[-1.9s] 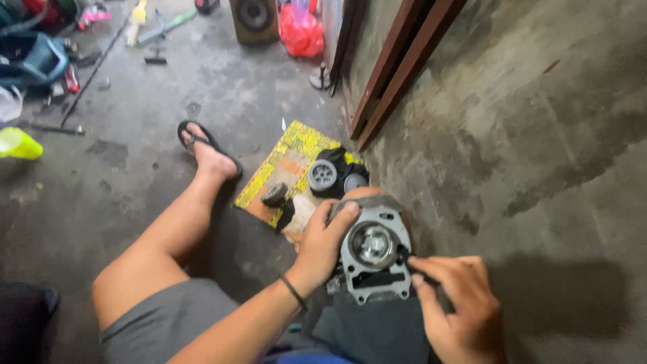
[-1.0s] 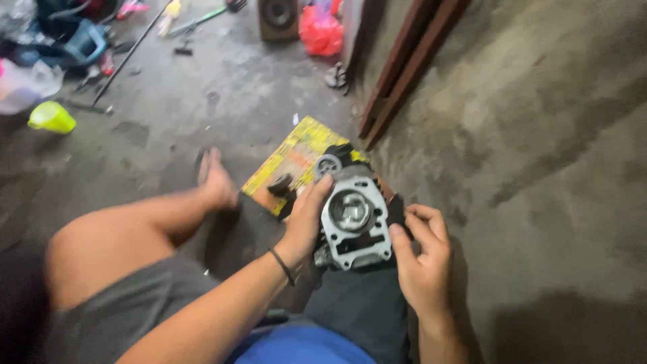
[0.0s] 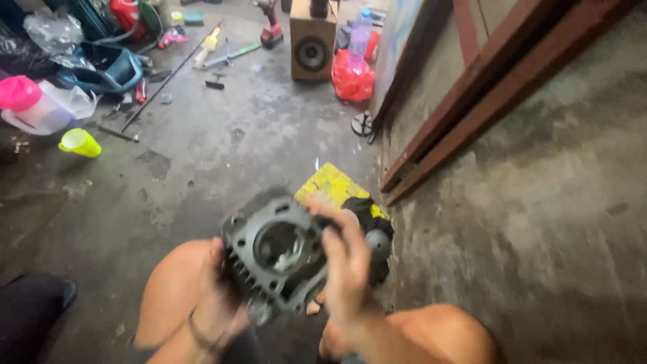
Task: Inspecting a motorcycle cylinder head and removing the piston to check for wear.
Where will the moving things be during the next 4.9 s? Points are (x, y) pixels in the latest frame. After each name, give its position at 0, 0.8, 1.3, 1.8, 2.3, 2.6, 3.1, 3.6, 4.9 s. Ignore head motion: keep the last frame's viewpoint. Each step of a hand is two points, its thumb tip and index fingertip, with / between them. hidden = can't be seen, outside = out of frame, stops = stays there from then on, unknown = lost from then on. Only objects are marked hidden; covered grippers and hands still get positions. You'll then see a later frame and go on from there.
gray finned motorcycle cylinder block: (276, 255) (200, 292) (213, 299) (278, 261) (250, 273) (256, 288) (240, 287) (245, 286) (263, 314)
black piece of sandpaper: (326, 224) (215, 283) (215, 285) (281, 258) (256, 281) (251, 279) (243, 275) (272, 280) (277, 320)
left hand: (217, 245)/(261, 234) (118, 302)/(190, 257) (142, 303)/(204, 272) (224, 252)/(252, 237) (197, 271)/(227, 233) (199, 283)/(209, 245) (180, 293)/(226, 275) (192, 277)/(220, 244) (209, 293)/(256, 284)
right hand: (327, 238)/(312, 213) (219, 297)/(221, 275) (212, 297)/(206, 280) (296, 280)/(282, 256) (273, 305)/(250, 284) (323, 284)/(309, 269) (254, 304)/(248, 293) (263, 320)/(252, 290) (266, 320)/(264, 307)

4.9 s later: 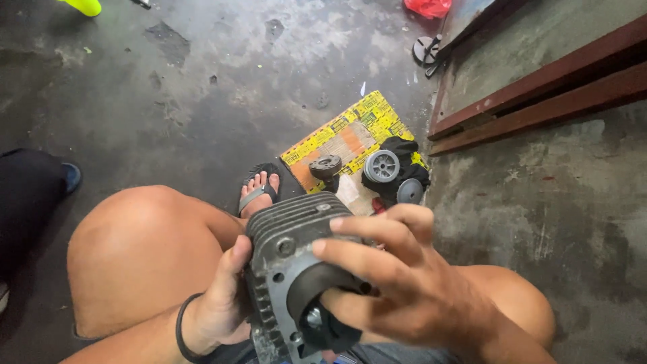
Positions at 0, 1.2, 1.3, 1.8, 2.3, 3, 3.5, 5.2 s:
gray finned motorcycle cylinder block: (301, 278) (298, 257) (296, 260) (295, 257) (299, 244) (279, 247) (280, 235) (248, 253)
black piece of sandpaper: (339, 318) (351, 270) (347, 259) (365, 267) (486, 185) (327, 239) (323, 221) (333, 268)
left hand: (240, 241)/(296, 239) (261, 269)/(297, 252) (262, 260)/(302, 254) (257, 260)/(292, 246) (254, 247)/(289, 250) (237, 242)/(281, 231) (232, 222)/(284, 219) (178, 262)/(223, 235)
right hand: (320, 310)/(324, 299) (335, 289)/(321, 248) (328, 295)/(327, 258) (358, 291)/(336, 265) (471, 187)/(478, 167) (333, 260)/(324, 247) (313, 261)/(312, 233) (339, 284)/(340, 263)

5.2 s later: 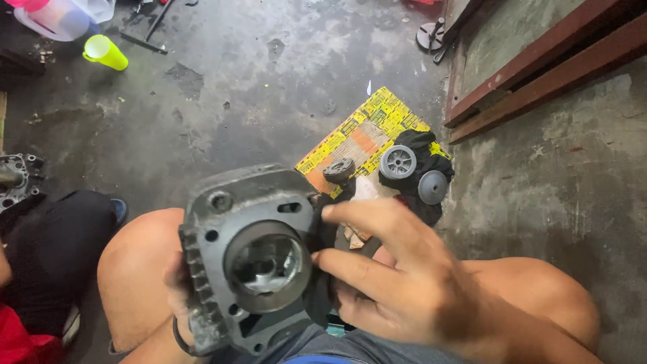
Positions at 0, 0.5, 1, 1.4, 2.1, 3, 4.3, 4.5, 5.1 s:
gray finned motorcycle cylinder block: (255, 261) (268, 258) (279, 254) (287, 252) (515, 309) (486, 301) (500, 307) (503, 309) (508, 327)
black piece of sandpaper: (321, 263) (334, 229) (341, 239) (339, 235) outside (520, 363) outside outside outside
right hand: (331, 279)/(325, 257) (338, 255)/(327, 249) (341, 258)/(335, 252) (357, 244)/(350, 228) outside outside/(508, 359) outside outside outside

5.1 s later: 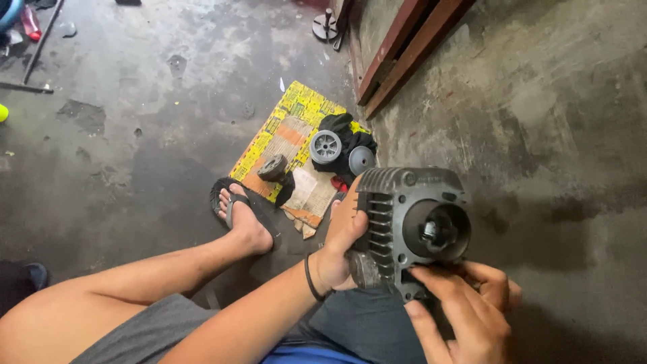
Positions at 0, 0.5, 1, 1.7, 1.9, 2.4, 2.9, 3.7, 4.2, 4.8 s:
gray finned motorcycle cylinder block: (412, 233) (417, 234) (419, 237) (504, 246) (496, 241) (481, 245) (458, 246) (416, 234) (416, 231) (423, 228)
black piece of sandpaper: (430, 275) hidden hidden (413, 250) (407, 283) (412, 263) (399, 314) hidden hidden hidden
left hand: (364, 216)/(384, 176) (372, 220)/(391, 196) (340, 205)/(390, 201) (397, 258)/(414, 202) (433, 297)/(422, 253) (433, 268)/(435, 260) (415, 331)/(415, 327) (405, 323)/(418, 201) (397, 331)/(446, 203) (421, 284)/(458, 220)
right hand: (403, 310)/(411, 272) (381, 300)/(415, 271) (401, 294)/(418, 277) (567, 293)/(548, 261) (540, 294)/(526, 249) (501, 302)/(499, 257) (469, 311)/(472, 268) (403, 287)/(405, 277) (409, 305)/(422, 295) (427, 306)/(422, 300)

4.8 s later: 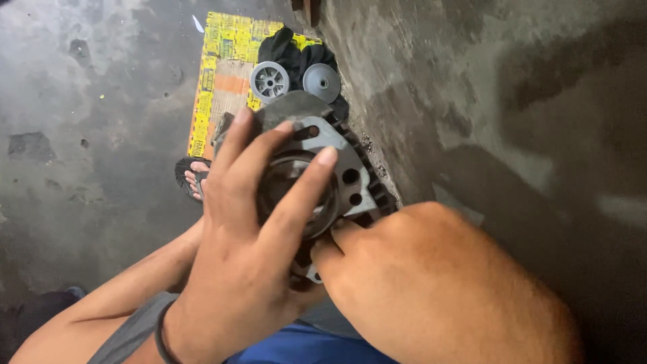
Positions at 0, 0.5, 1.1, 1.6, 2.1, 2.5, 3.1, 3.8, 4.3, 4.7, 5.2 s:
gray finned motorcycle cylinder block: (303, 182) (315, 193) (303, 195) (311, 192) (303, 203) (269, 219) (193, 249) (290, 212) (303, 208) (280, 130) (278, 210)
black piece of sandpaper: hidden hidden (337, 252) (346, 248) (376, 168) (340, 152) (337, 261) (409, 180) (325, 170) hidden hidden
left hand: (339, 247)/(333, 157) (345, 265)/(331, 165) (345, 276)/(250, 186) (344, 280)/(265, 152) (352, 311)/(228, 158) (333, 333)/(200, 150) (96, 338)/(119, 140) (317, 260)/(250, 174) (301, 228)/(287, 144) (370, 253)/(337, 60) (322, 294)/(220, 165)
right hand: (352, 272)/(347, 265) (349, 278)/(326, 256) (346, 288)/(325, 270) (381, 247)/(368, 242) (382, 157)/(369, 140) (343, 158)/(333, 132) (333, 281)/(326, 284) (422, 194)/(438, 183) (314, 209)/(319, 161) (358, 197)/(374, 179) (323, 207)/(331, 197)

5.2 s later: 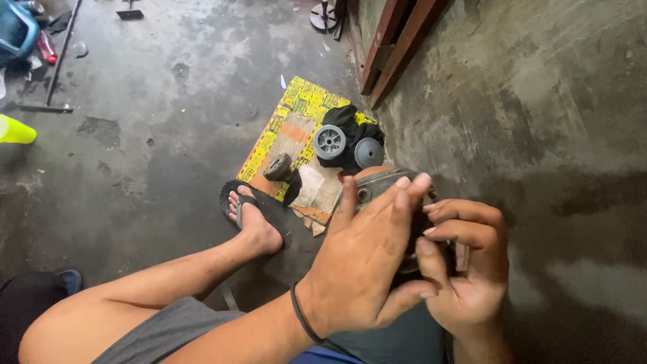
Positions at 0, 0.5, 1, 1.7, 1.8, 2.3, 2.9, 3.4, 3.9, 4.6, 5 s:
gray finned motorcycle cylinder block: (404, 231) (398, 234) (399, 233) (394, 241) (394, 240) (390, 235) (388, 239) stops
black piece of sandpaper: hidden hidden hidden (452, 173) (448, 166) (369, 184) (454, 180) (415, 186) (383, 190) (380, 204) (425, 194)
left hand: (436, 290)/(409, 192) (360, 245)/(384, 217) (373, 211)/(400, 186) (448, 179)/(445, 164) (440, 175)/(439, 159) (357, 196)/(362, 182) (440, 170)/(432, 165) (398, 182)/(399, 175) (380, 185)/(383, 177) (383, 192)/(387, 182) (420, 183)/(418, 176)
right hand: (419, 241)/(434, 234) (433, 236)/(449, 224) (431, 234)/(449, 222) (427, 236)/(438, 229) (433, 233)/(446, 225) (419, 233)/(417, 215) (413, 231)/(413, 217) (417, 238)/(416, 221) (423, 234)/(422, 224) (417, 240)/(414, 224) (423, 238)/(422, 227)

